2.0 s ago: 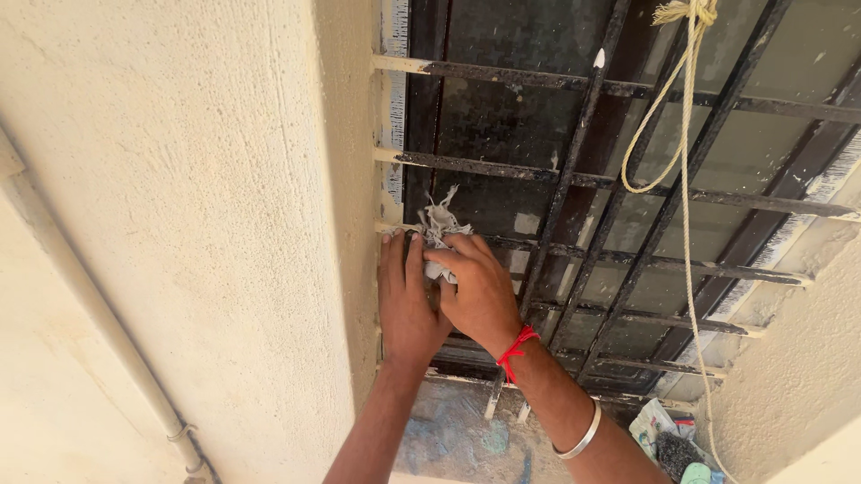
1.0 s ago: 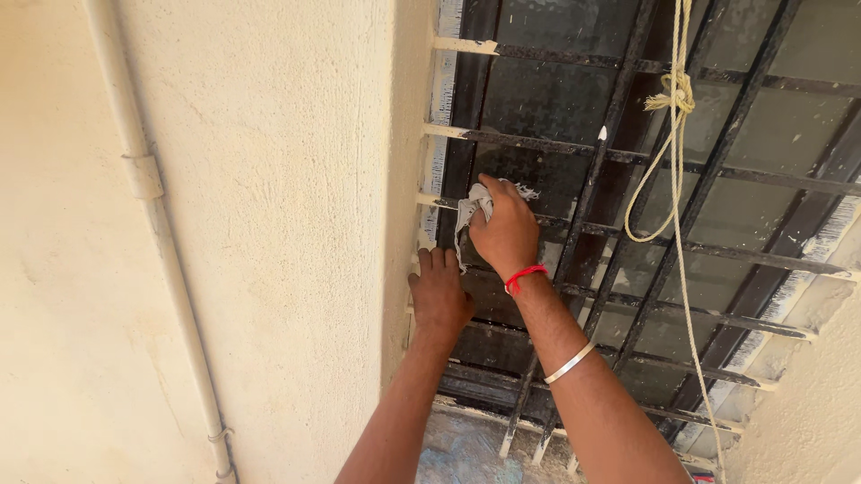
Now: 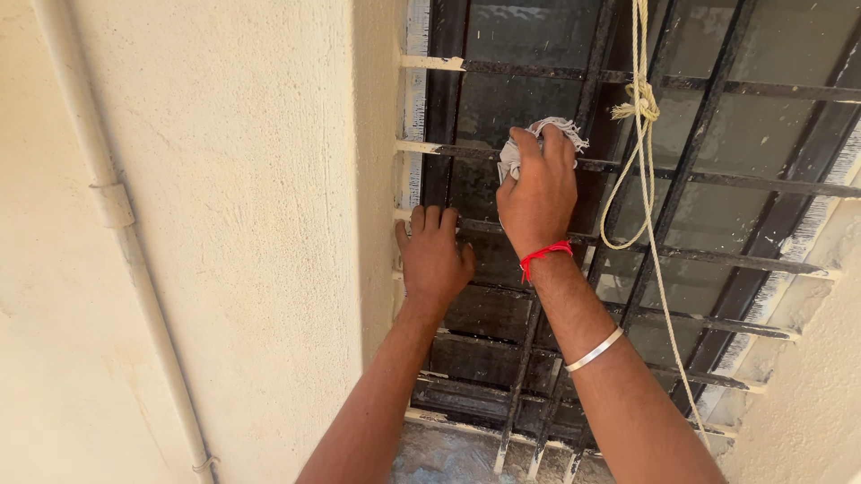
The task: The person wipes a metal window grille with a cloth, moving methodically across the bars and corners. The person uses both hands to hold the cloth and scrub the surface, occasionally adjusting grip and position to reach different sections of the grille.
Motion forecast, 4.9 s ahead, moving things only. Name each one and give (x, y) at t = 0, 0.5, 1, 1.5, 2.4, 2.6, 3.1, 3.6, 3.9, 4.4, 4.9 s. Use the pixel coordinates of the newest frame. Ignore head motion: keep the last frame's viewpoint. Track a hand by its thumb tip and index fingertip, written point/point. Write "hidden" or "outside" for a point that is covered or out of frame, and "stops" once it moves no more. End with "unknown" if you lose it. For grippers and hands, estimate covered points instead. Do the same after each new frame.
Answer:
frayed grey cloth: (530, 142) (443, 134) (431, 146) (437, 147) (487, 56) (523, 53) outside outside outside outside outside
left hand: (464, 250)/(451, 213) (458, 247)/(453, 213) (462, 247)/(450, 209) (461, 247)/(453, 212) (464, 238)/(449, 205) (467, 197)/(454, 148) (459, 182)/(447, 145) (468, 161)/(448, 126) (485, 24)/outside (485, 8)/(464, 10) outside
right hand: (514, 175)/(513, 135) (440, 165)/(428, 127) (439, 176)/(419, 138) (446, 174)/(429, 138) (490, 94)/(481, 38) (505, 91)/(509, 29) (514, 45)/outside outside outside outside outside

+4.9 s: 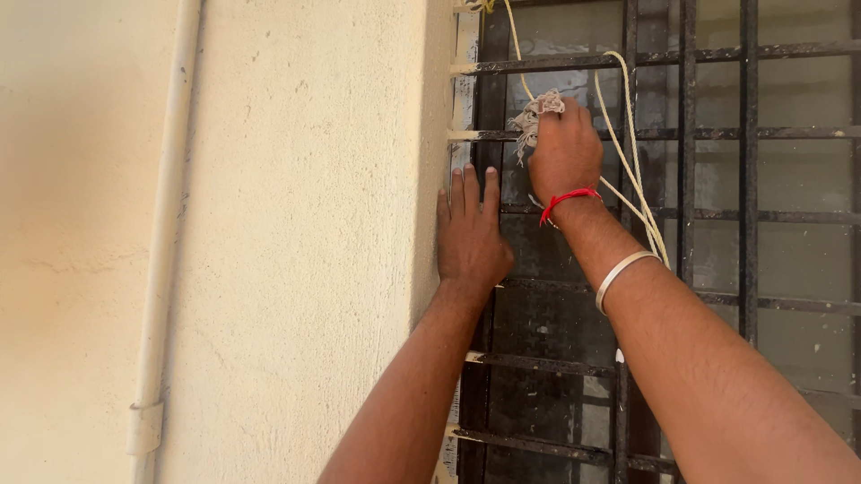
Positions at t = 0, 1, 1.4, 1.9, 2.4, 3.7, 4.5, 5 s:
frayed grey cloth: (535, 117) (532, 126) (632, 71) (630, 190) (665, 196) (629, 137) (606, 123) (612, 184)
knotted pale yellow rope: (648, 222) (648, 222) (648, 222) (696, 315) (672, 300) (661, 283) stops
left hand: (497, 237)/(483, 173) (491, 243)/(473, 187) (491, 235)/(473, 191) (595, 152)/(537, 141) (555, 169)/(541, 167) (557, 180)/(514, 121) (551, 184)/(525, 124) (549, 182)/(523, 122)
right hand: (541, 143)/(538, 107) (553, 141)/(545, 126) (636, 109)/(628, 61) (630, 226)/(608, 184) (666, 223)/(647, 173) (635, 163)/(611, 125) (609, 142)/(594, 117) (612, 198)/(591, 180)

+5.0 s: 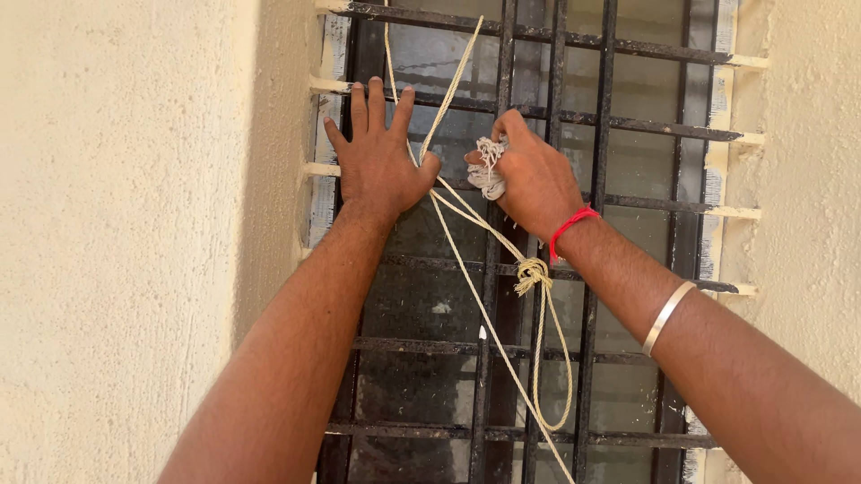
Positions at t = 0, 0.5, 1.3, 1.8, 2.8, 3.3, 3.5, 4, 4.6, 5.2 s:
frayed grey cloth: (488, 168) (474, 199) (504, 186) (548, 161) (544, 135) (554, 117) (554, 80) (558, 150) (557, 58) (582, 121)
knotted pale yellow rope: (533, 273) (527, 276) (526, 280) (537, 299) (527, 291) stops
left hand: (427, 162)/(403, 91) (424, 164)/(402, 95) (420, 164)/(398, 95) (488, 185)/(482, 117) (497, 168)/(513, 81) (497, 160)/(504, 103) (497, 162)/(505, 111) (502, 166)/(508, 112) (500, 166)/(503, 111) (538, 134)/(489, 121)
right hand: (488, 183)/(469, 161) (481, 214)/(467, 187) (502, 194)/(489, 170) (547, 193)/(533, 157) (548, 150)/(536, 132) (548, 128)/(543, 109) (558, 83)/(553, 73) (556, 162)/(543, 145) (555, 68)/(547, 49) (581, 146)/(577, 107)

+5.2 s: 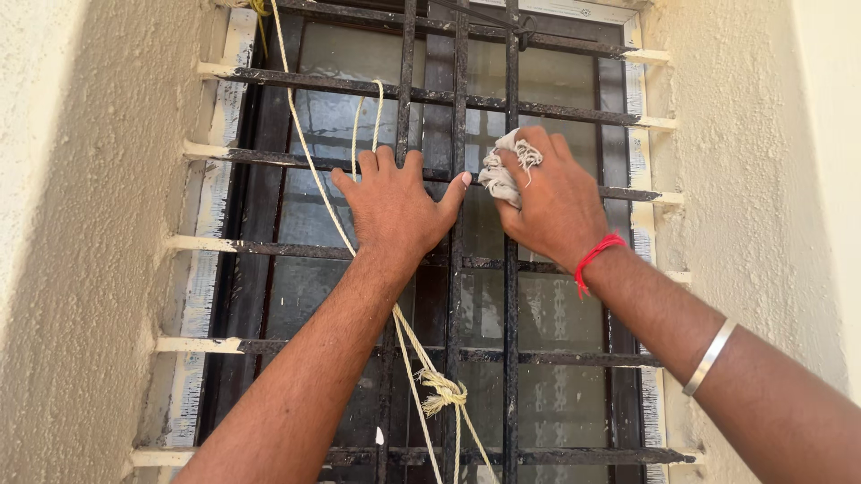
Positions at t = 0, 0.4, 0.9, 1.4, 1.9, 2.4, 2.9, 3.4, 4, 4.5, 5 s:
frayed grey cloth: (507, 168) (517, 90) (510, 208) (512, 139) (508, 210) (513, 187) (510, 232) (510, 280) (508, 212) (515, 278) (529, 179)
left hand: (462, 182)/(409, 167) (463, 180)/(414, 166) (462, 183)/(412, 167) (465, 183)/(415, 170) (466, 185)/(416, 169) (468, 184)/(419, 169) (465, 187)/(418, 171) (464, 186)/(417, 169) (464, 185)/(416, 167) (463, 189)/(417, 168) (511, 188)/(495, 149)
right hand: (509, 195)/(501, 153) (517, 103)/(507, 82) (514, 226)/(505, 193) (517, 153)/(509, 132) (495, 222)/(503, 199) (504, 198)/(498, 177) (502, 251)/(495, 224) (519, 310)/(493, 273) (517, 246)/(492, 219) (528, 307)/(494, 273) (537, 194)/(523, 174)

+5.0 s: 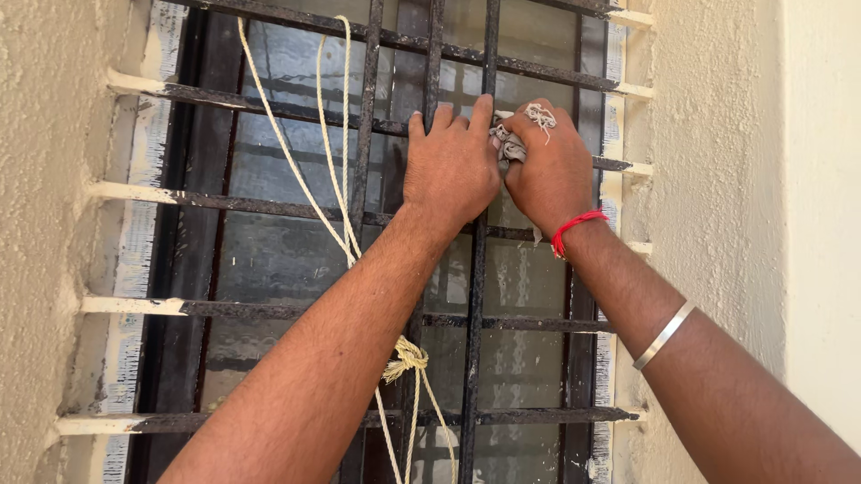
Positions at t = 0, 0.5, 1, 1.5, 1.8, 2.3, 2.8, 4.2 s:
frayed grey cloth: (514, 137) (573, 153) (549, 151) (609, 159) (566, 157) (628, 166) (619, 168) (529, 162)
left hand: (493, 146)/(479, 100) (493, 177)/(470, 107) (489, 179)/(468, 106) (480, 177)/(490, 95) (484, 184)/(481, 138) stops
right hand: (520, 155)/(507, 132) (572, 166)/(572, 141) (555, 177)/(539, 144) (608, 172)/(606, 147) (564, 165)/(560, 150) (629, 177)/(626, 157) (612, 178)/(621, 160) (532, 185)/(523, 146)

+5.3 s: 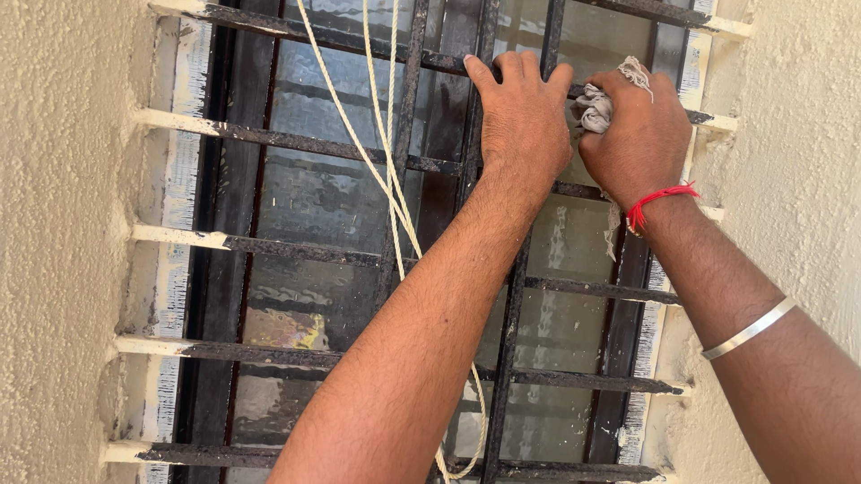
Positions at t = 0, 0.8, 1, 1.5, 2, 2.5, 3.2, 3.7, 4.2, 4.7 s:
frayed grey cloth: (600, 105) (601, 109) (622, 112) (627, 115) (635, 114) (691, 127) (596, 105) (633, 29) outside outside
right hand: (596, 131)/(596, 87) (599, 139)/(596, 88) (618, 142)/(617, 92) (617, 134)/(616, 88) (640, 143)/(632, 101) (687, 144)/(691, 116) (602, 131)/(603, 82) (627, 51)/(635, 13) (598, 8)/outside outside

